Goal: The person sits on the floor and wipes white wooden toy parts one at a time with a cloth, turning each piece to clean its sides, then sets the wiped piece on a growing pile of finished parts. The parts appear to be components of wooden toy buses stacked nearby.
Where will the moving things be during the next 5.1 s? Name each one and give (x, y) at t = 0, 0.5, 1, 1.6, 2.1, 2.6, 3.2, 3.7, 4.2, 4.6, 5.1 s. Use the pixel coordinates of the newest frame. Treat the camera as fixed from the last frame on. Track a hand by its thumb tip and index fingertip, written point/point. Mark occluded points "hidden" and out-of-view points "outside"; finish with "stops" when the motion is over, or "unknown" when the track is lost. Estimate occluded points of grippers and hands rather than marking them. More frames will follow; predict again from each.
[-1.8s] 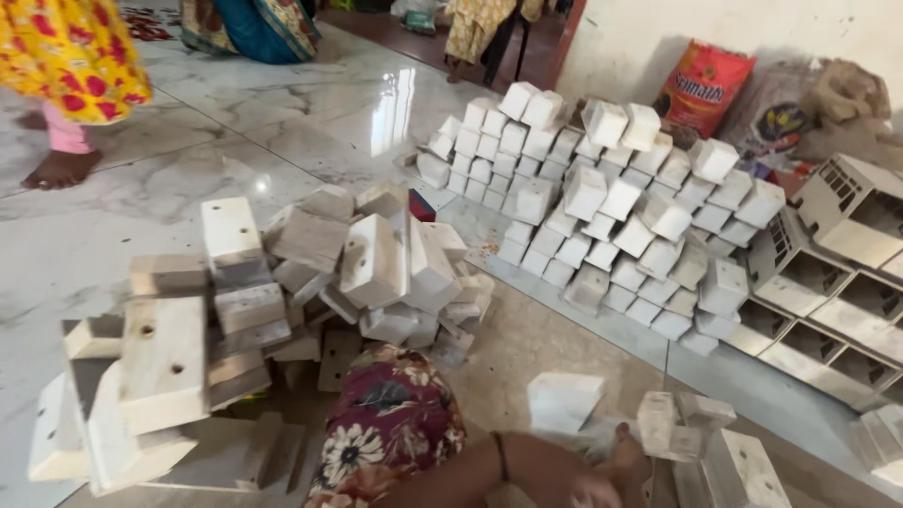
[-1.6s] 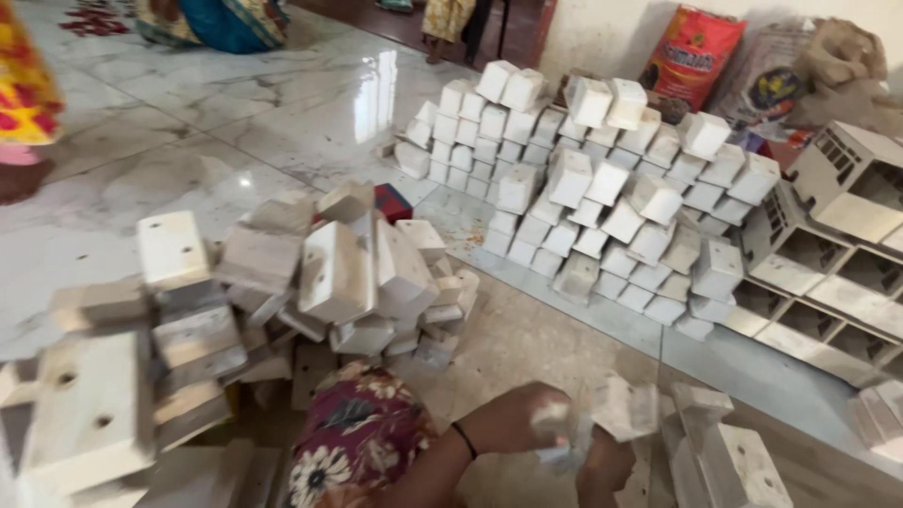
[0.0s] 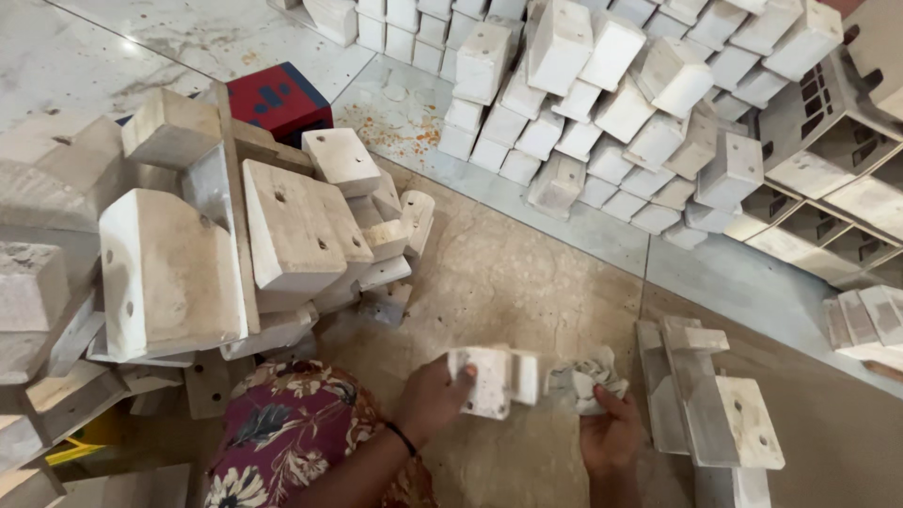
crumpled white cloth: (584, 381) (488, 393) (518, 403) (525, 387) (501, 398) (508, 434) (503, 415) (499, 399) (530, 409) (548, 454) (554, 446)
stained white wooden toy chassis: (492, 380) (493, 393) (477, 389) (470, 378) (477, 375) (480, 376) (481, 422) (476, 419) (489, 425) stops
left hand: (474, 365)/(472, 364) (465, 359)/(461, 361) (455, 361)/(452, 362) (430, 344)/(428, 349) (442, 352)/(436, 353) (437, 350)/(433, 351) (454, 392)/(465, 378) (454, 397)/(468, 380) (450, 401)/(470, 383) (450, 396)/(465, 380) (454, 394)/(463, 379)
right hand: (603, 386)/(606, 368) (512, 427)/(500, 391) (544, 414)/(549, 386) (533, 424)/(526, 391) (503, 420)/(518, 393) (515, 454)/(506, 433) (520, 446)/(509, 428) (518, 440)/(510, 410) (549, 440)/(541, 410) (559, 448)/(553, 436) (559, 452)/(555, 434)

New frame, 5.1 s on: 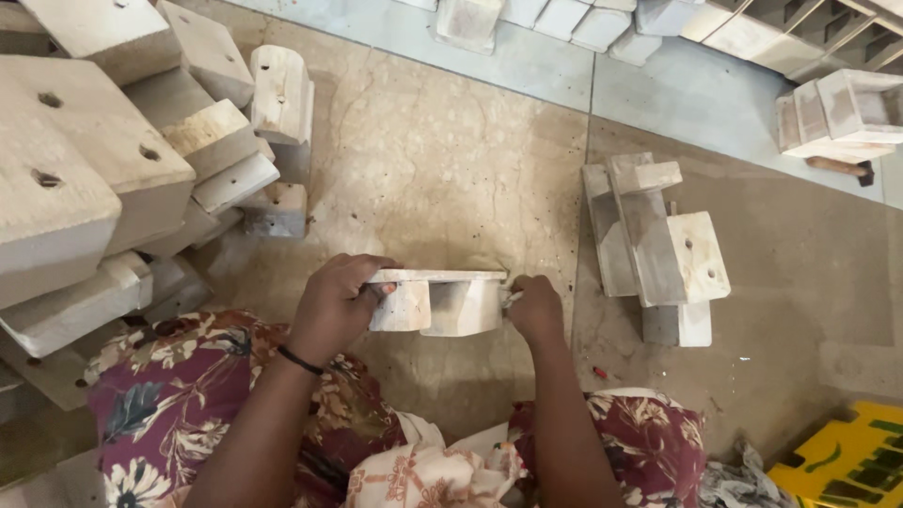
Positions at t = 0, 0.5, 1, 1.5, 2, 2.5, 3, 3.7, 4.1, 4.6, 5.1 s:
crumpled white cloth: (509, 298) (527, 267) (512, 261) (496, 250) (497, 258) (504, 255) (504, 253) (505, 258) (504, 255) (720, 243) (694, 246)
stained white wooden toy chassis: (437, 299) (447, 271) (442, 215) outside outside outside outside outside outside hidden hidden
left hand: (387, 284)/(394, 266) (402, 255)/(384, 253) (395, 240)/(384, 231) outside outside outside outside outside outside (197, 312)/(176, 295) (346, 258)/(340, 252)
right hand: (516, 301)/(510, 287) (529, 273)/(528, 255) (515, 254)/(516, 232) (499, 241)/(503, 219) (502, 247)/(503, 222) (507, 247)/(509, 222) (509, 249)/(512, 223) (509, 249)/(510, 223) (508, 249)/(510, 225) (722, 256)/(748, 238) (671, 257)/(729, 234)

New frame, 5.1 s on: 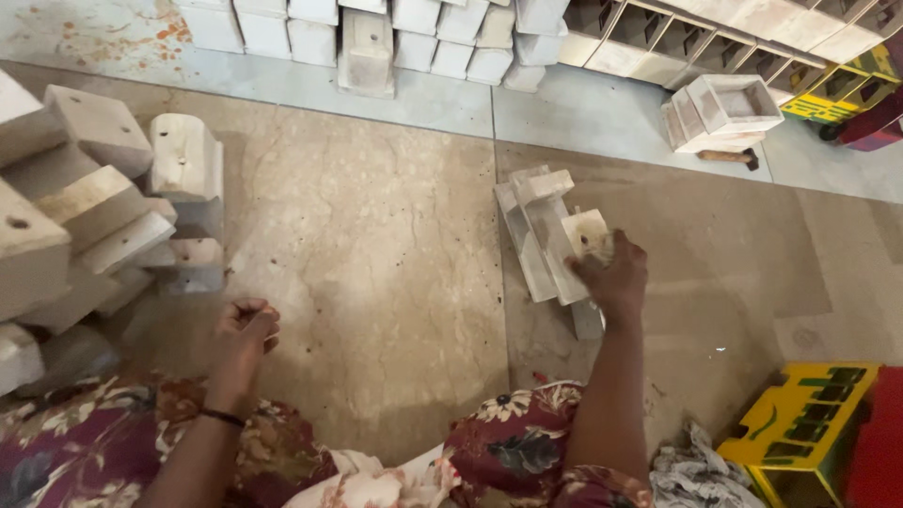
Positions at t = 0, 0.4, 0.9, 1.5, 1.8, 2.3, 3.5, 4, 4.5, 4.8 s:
crumpled white cloth: (600, 250) (600, 251) (481, 292) (410, 324) (407, 325) (530, 275) (485, 302) (520, 314) stops
white wooden toy chassis: (564, 236) (567, 238) (382, 296) (330, 317) (329, 320) (519, 219) (486, 230) (538, 242) (533, 235) (526, 236)
left hand: (274, 312)/(268, 308) (326, 318)/(318, 311) (271, 276)/(289, 263) (295, 296)/(287, 290) (298, 304)/(278, 281) (271, 292)/(252, 275) (293, 285)/(281, 274) (296, 285)/(285, 276) stops
right hand: (583, 262)/(626, 234) (566, 276)/(611, 233) (460, 335)/(470, 262) (393, 363)/(408, 282) (391, 364)/(401, 287) (488, 280)/(566, 252) (469, 281)/(537, 247) (513, 290)/(587, 278) (506, 288)/(581, 268) (503, 289)/(577, 269)

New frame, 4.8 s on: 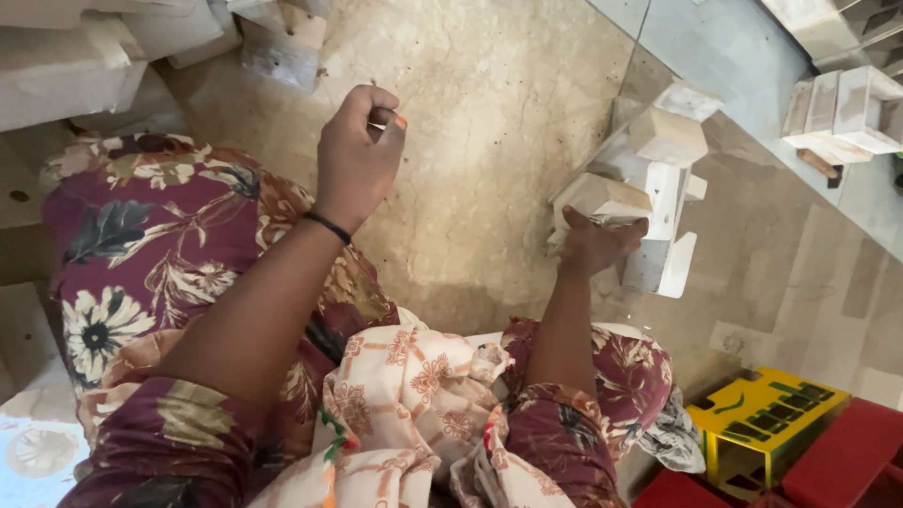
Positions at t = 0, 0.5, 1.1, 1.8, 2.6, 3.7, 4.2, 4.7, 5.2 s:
crumpled white cloth: (564, 237) (566, 237) (562, 235) (577, 241) (531, 232) (522, 167) (539, 187) (548, 155) (551, 177)
white wooden toy chassis: (638, 162) (639, 171) (639, 169) (636, 169) (612, 183) (445, 150) (477, 166) (479, 171) (480, 178)
left hand: (401, 122)/(392, 106) (403, 123)/(395, 107) (463, 104)/(456, 98) (688, 124)/(671, 100) (616, 158)/(627, 132) (407, 120)/(393, 139) (436, 145)/(424, 136) (430, 155)/(428, 138) (420, 168)/(434, 147)
right hand: (567, 206)/(647, 215) (570, 210)/(647, 220) (569, 205)/(648, 218) (552, 217)/(630, 224) (515, 216)/(581, 194) (509, 166)/(529, 144) (531, 177)/(548, 165) (525, 158)/(555, 138) (552, 160)/(566, 148)

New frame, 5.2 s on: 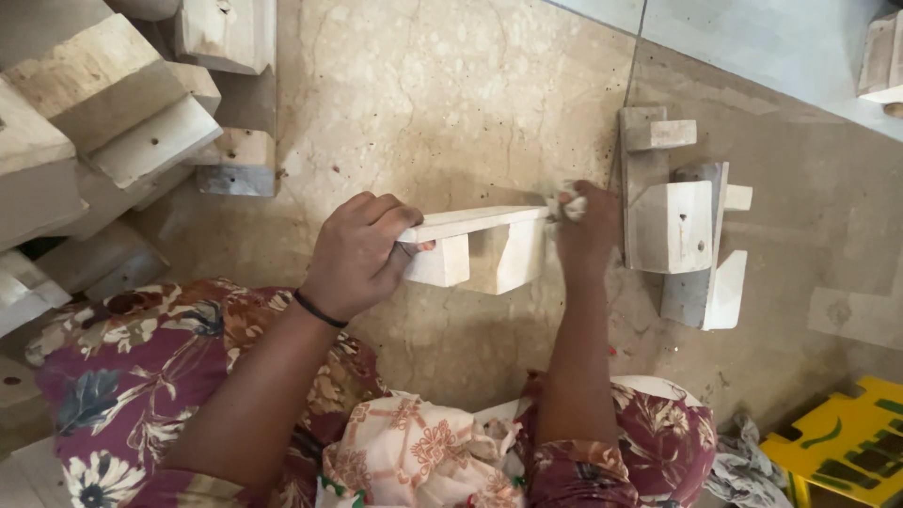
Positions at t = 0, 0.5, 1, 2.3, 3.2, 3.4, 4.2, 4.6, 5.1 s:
crumpled white cloth: (566, 206) (491, 201) (500, 205) (422, 215) (515, 186) (513, 186) (531, 212) (556, 220) (536, 218)
white wooden toy chassis: (473, 246) (452, 241) (452, 239) (468, 209) (456, 212) (446, 207) (459, 231) (467, 235) (469, 233)
left hand: (406, 246)/(416, 222) (414, 243)/(411, 223) (418, 236)/(403, 222) (397, 202)/(377, 209) (423, 202)/(395, 224) (410, 193)/(380, 218) (419, 227)/(395, 221) (428, 239)/(412, 233) (424, 252)/(418, 240)
right hand: (564, 186)/(577, 172) (505, 208)/(505, 192) (521, 212)/(542, 198) (445, 239)/(439, 212) (488, 222)/(488, 200) (489, 254)/(471, 240) (533, 221)/(537, 200) (542, 210)/(552, 203) (511, 215)/(538, 203)

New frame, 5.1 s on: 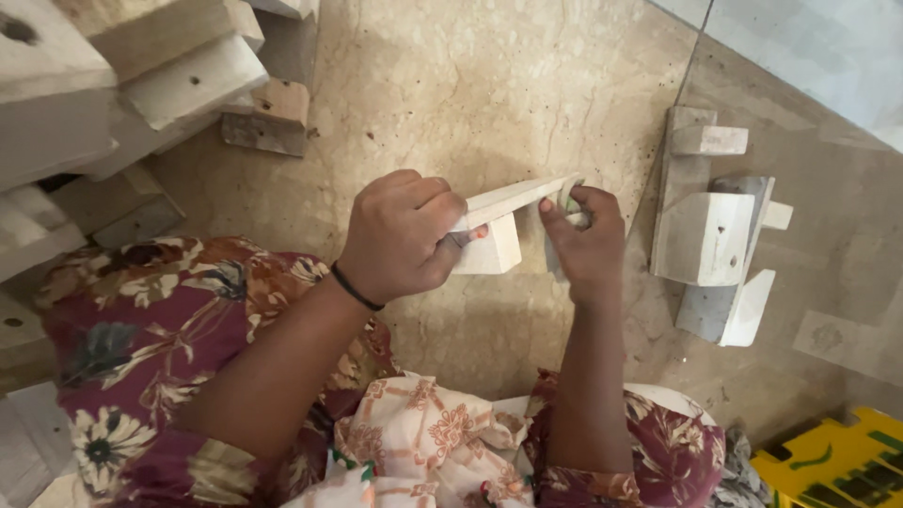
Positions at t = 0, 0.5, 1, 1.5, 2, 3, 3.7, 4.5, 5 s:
crumpled white cloth: (567, 212) (555, 184) (548, 146) (545, 174) (542, 200) (467, 191) (554, 188) (567, 181) (647, 192)
white wooden toy chassis: (508, 222) (510, 220) (494, 221) (489, 219) (485, 206) (497, 210) (492, 208) (497, 238) (484, 201)
left hand: (457, 235)/(454, 222) (495, 235)/(475, 226) (487, 231)/(469, 220) (477, 226)/(460, 212) (440, 194)/(425, 178) (435, 212)/(428, 197) (436, 209)/(430, 194) (471, 214)/(434, 220) (463, 178)/(424, 180)
right hand: (542, 205)/(570, 196) (540, 187)/(554, 180) (528, 166)/(537, 162) (519, 164)/(530, 164) (547, 203)/(547, 171) (491, 224)/(483, 194) (565, 205)/(563, 180) (580, 181)/(585, 149) (664, 187)/(677, 158)

